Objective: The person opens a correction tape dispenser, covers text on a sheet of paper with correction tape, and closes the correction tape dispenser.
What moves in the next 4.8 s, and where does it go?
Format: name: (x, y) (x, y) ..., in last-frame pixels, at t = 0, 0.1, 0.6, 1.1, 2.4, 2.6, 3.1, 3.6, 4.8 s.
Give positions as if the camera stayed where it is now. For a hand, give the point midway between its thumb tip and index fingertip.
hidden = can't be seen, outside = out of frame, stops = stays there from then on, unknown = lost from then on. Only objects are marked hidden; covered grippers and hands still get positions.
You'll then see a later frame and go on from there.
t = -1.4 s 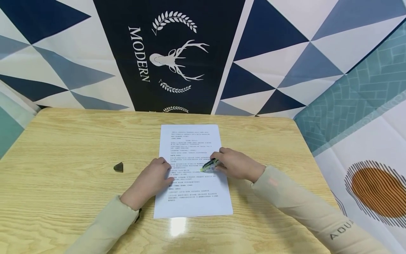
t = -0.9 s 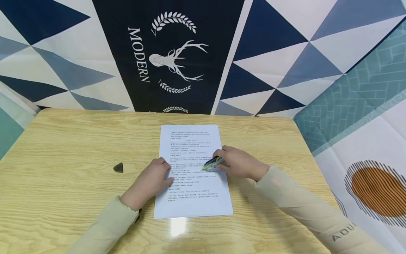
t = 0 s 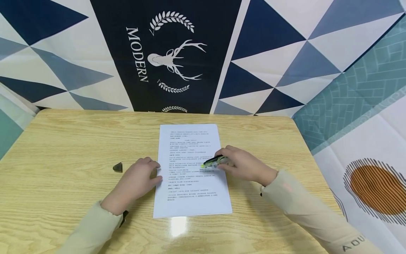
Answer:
small dark dispenser cap: (118, 167) (118, 167) (118, 167) (118, 167) (118, 168) (118, 168) (117, 167) (124, 161) (153, 161)
left hand: (166, 173) (163, 173) (142, 172) (130, 170) (124, 170) (124, 170) (124, 170) (130, 165) (158, 164)

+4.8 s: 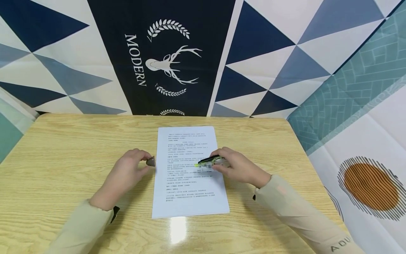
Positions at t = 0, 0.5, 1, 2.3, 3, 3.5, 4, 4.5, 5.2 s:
green and black correction tape dispenser: (211, 162) (208, 161) (206, 161) (199, 162) (198, 162) (198, 161) (198, 162) (199, 164) (201, 168)
small dark dispenser cap: (151, 162) (161, 163) (169, 165) (180, 166) (180, 165) (180, 164) (180, 163) (181, 163) (180, 167)
left hand: (156, 165) (166, 166) (174, 167) (187, 168) (187, 166) (187, 165) (187, 165) (188, 164) (187, 168)
right hand: (218, 163) (215, 163) (212, 162) (204, 163) (203, 162) (202, 161) (201, 161) (202, 162) (205, 165)

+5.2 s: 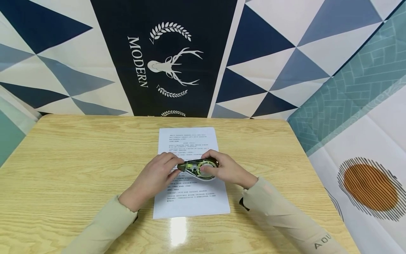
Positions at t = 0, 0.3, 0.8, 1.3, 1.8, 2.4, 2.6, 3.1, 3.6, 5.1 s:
green and black correction tape dispenser: (202, 169) (202, 169) (206, 165) (222, 155) (236, 152) (238, 154) stops
small dark dispenser cap: (181, 167) (182, 167) (188, 156) (209, 142) (227, 137) (230, 140) stops
left hand: (189, 168) (189, 168) (182, 161) (175, 163) (174, 163) (175, 164) (175, 165) (174, 166) stops
right hand: (206, 165) (207, 165) (215, 159) (233, 150) (247, 147) (250, 150) (250, 150) (251, 151) stops

